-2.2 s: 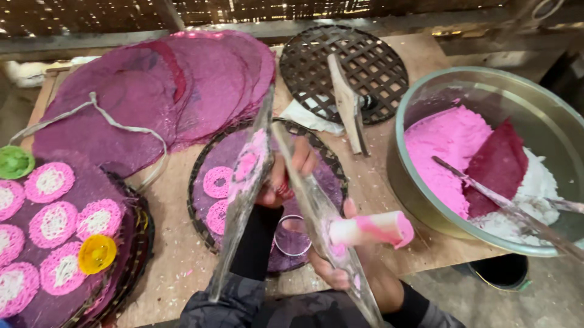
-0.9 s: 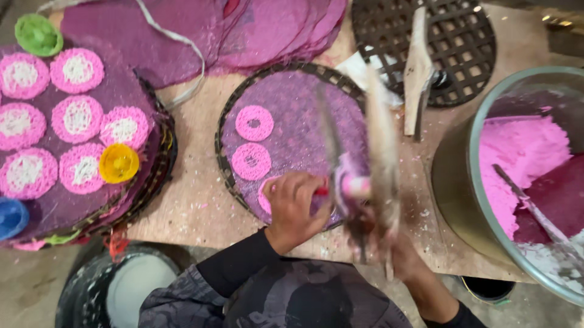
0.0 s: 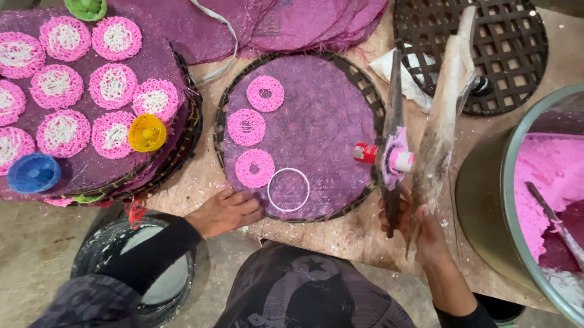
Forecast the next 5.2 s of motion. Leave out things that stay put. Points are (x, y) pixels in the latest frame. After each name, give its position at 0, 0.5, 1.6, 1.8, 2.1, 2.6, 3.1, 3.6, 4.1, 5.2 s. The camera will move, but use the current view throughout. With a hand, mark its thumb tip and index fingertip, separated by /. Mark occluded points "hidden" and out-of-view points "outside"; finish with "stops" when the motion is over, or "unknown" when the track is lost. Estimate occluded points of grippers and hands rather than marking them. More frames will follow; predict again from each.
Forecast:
dough press barrel with red tube and grey wooden handles: (391, 157) (416, 79) (334, 171) (304, 178) (290, 189) (289, 195) (283, 185) (278, 183) (267, 179) (265, 150)
wooden press plunger with white peg: (436, 155) (454, 83) (378, 177) (341, 165) (314, 175) (309, 181) (302, 175) (308, 178) (282, 154) (275, 177)
round woven tray with purple mesh and pink dough rings: (299, 137) (338, 157) stops
left hand: (246, 220)/(263, 214) (226, 168)/(204, 153) (228, 89)/(285, 56) (178, 102)/(255, 79) (197, 130)/(223, 143) (208, 141)/(223, 156) (205, 129)/(216, 148) (204, 131)/(227, 141) (301, 177)/(286, 144) (300, 177)/(283, 153)
right hand: (425, 207)/(392, 186) (426, 123)/(403, 116) (407, 220)/(384, 195) (388, 193)/(370, 203) (360, 190)/(363, 192) (349, 196)/(362, 206) (335, 194)/(350, 196) (351, 199)/(368, 203) (333, 194)/(320, 186) (418, 140)/(426, 96)

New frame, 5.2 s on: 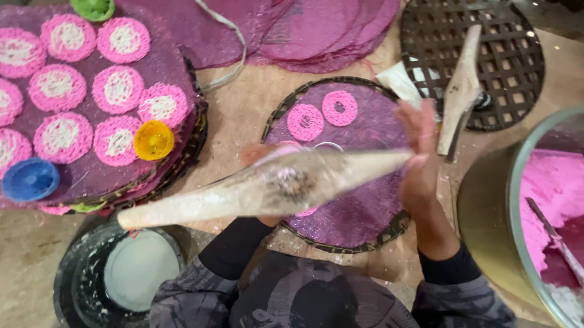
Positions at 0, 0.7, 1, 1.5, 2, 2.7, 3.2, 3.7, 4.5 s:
dough press barrel with red tube and grey wooden handles: (278, 155) (352, 198) (346, 190) (368, 206) (369, 229) (364, 215) (369, 215) (406, 192) (442, 156)
wooden press plunger with white peg: (287, 182) (449, 202) (476, 214) (546, 173) (403, 156) (371, 144) (376, 145) (404, 127) (415, 108)
long knife with wooden handle: (558, 242) (558, 242) (558, 242) (558, 242) outside outside (569, 190) outside (528, 269)
left hand: (313, 182)/(297, 158) (341, 210)/(344, 197) (346, 210)/(346, 192) (390, 228)/(393, 196) (383, 213)/(402, 190) (351, 193)/(347, 159) (366, 195)/(354, 153) (422, 157)/(410, 136) (446, 142)/(429, 131)
right hand: (432, 146)/(437, 103) (427, 186)/(450, 167) (454, 196)/(474, 186) (556, 140)/(566, 122) (572, 247)/outside (577, 173)/(574, 174) (544, 182)/(545, 183) (574, 253)/(582, 253) (504, 260)/(524, 242)

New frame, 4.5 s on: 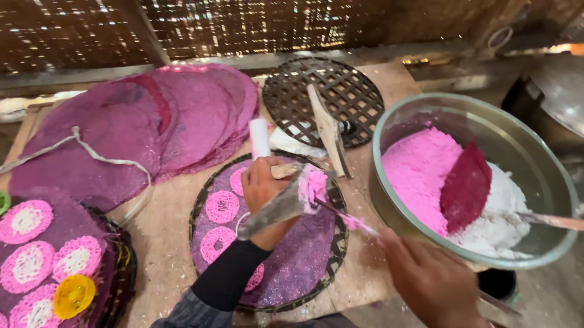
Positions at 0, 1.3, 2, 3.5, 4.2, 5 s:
dough press barrel with red tube and grey wooden handles: (308, 191) (209, 194) (286, 271) (263, 242) (242, 245) (228, 237)
wooden press plunger with white peg: (269, 169) (348, 228) (309, 248) (273, 223) (248, 228) (233, 211)
long knife with wooden handle: (397, 246) (464, 214) stops
left hand: (304, 180)/(289, 179) (243, 196)/(238, 185) (312, 284)/(294, 258) (175, 214)/(188, 226) (158, 219)/(169, 235) (252, 230)/(239, 204)
right hand: (385, 248)/(385, 227) (362, 216)/(311, 215) (313, 283)/(310, 217) (306, 224)/(327, 217) (280, 234)/(305, 237) (275, 219)/(280, 226)

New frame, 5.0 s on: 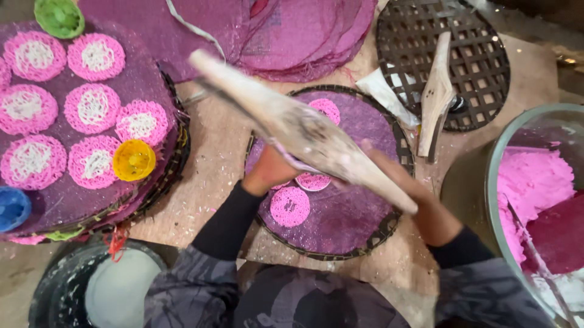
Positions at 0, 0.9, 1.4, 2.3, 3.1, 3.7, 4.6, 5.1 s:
dough press barrel with red tube and grey wooden handles: (292, 159) (257, 162) (281, 173) (263, 175) (228, 209) (216, 223) (201, 234) (198, 239)
wooden press plunger with white peg: (308, 135) (260, 135) (302, 153) (269, 148) (231, 191) (209, 249) (199, 262) (197, 219)
white ring mold: (313, 174) (338, 165) (388, 157) stops
round woven tray with purple mesh and pink dough rings: (330, 171) (330, 171) (330, 171) (349, 167) (364, 186) (343, 179) (331, 160) (333, 169)
left hand: (320, 164)/(318, 131) (283, 165)/(276, 147) (317, 178)/(308, 149) (301, 173)/(293, 151) (272, 190)/(261, 173) (214, 231)/(220, 226) (204, 238)/(204, 233) (226, 216)/(220, 200)
right hand: (348, 165)/(342, 172) (329, 178)/(339, 136) (396, 135)/(411, 119) (326, 259)/(313, 243) (433, 156)/(442, 148) (418, 127)/(419, 119) (245, 136)/(237, 142) (285, 257)/(281, 251)

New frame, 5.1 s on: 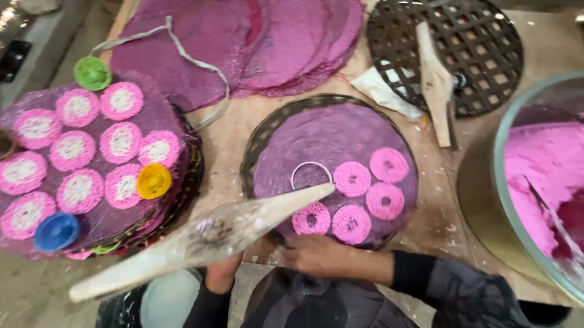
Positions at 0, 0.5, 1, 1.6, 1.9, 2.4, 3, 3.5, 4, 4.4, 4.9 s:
dough press barrel with red tube and grey wooden handles: (219, 253) (271, 215) (287, 208) (371, 197) (362, 203) (360, 194) (303, 178) (284, 164) (285, 140) (348, 177) (345, 189)
wooden press plunger with white peg: (217, 235) (283, 192) (300, 190) (421, 181) (434, 209) (468, 218) (392, 159) (359, 192) (357, 208) (329, 138) (318, 140)
round woven tray with purple mesh and pink dough rings: (328, 173) (340, 177) stops
left hand: (244, 231)/(236, 216) (308, 203)/(298, 179) (314, 199)/(307, 181) (375, 184)/(372, 176) (355, 217)/(358, 207) (373, 221)/(374, 200) (332, 164)/(343, 151) (313, 169)/(318, 167) (297, 152)/(304, 139) (352, 141)/(336, 133) (343, 160)/(324, 149)
right hand: (298, 265)/(295, 259) (366, 220)/(364, 215) (390, 194)/(386, 192) (416, 127)/(430, 102) (414, 208)/(425, 196) (458, 204)/(477, 200) (463, 170)/(451, 168) (380, 206)/(367, 186) (413, 174)/(414, 167) (448, 201)/(434, 192) (436, 202)/(429, 183)

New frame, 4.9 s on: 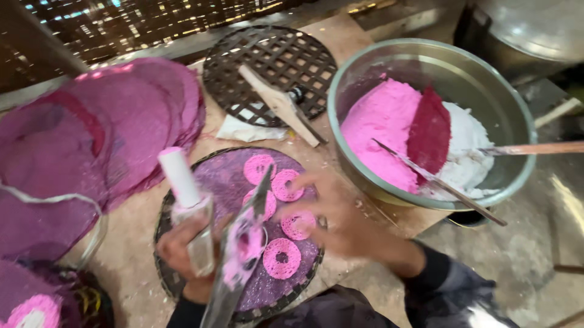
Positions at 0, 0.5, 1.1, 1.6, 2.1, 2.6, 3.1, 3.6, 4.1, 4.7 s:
dough press barrel with red tube and grey wooden handles: (243, 246) (225, 265) (228, 261) (254, 215) (267, 204) (240, 209) (160, 223) (181, 221) (256, 247) (262, 244)
wooden press plunger with white peg: (193, 219) (179, 227) (186, 225) (209, 189) (219, 187) (203, 193) (196, 184) (270, 256) (317, 189) (283, 217)
long knife with wooden handle: (436, 181) (451, 159) (403, 117) (446, 158) (343, 212) (334, 216) (420, 172) (429, 175) stops
left hand: (229, 220)/(202, 224) (202, 247)/(181, 241) (207, 234)/(185, 237) (241, 192)/(224, 188) (254, 194)/(248, 196) (221, 184)/(202, 187) (179, 193)/(160, 194) (236, 197)/(230, 180) (283, 254)/(268, 236) (291, 260)/(268, 233)
right hand: (307, 220)/(296, 207) (441, 156)/(444, 157) (381, 121)/(384, 124) (428, 162)/(436, 160) (336, 213)/(319, 192) (337, 214)/(334, 204) (418, 185)/(415, 179) (297, 217)/(239, 263) (323, 230)/(316, 187) (314, 245)/(292, 226)

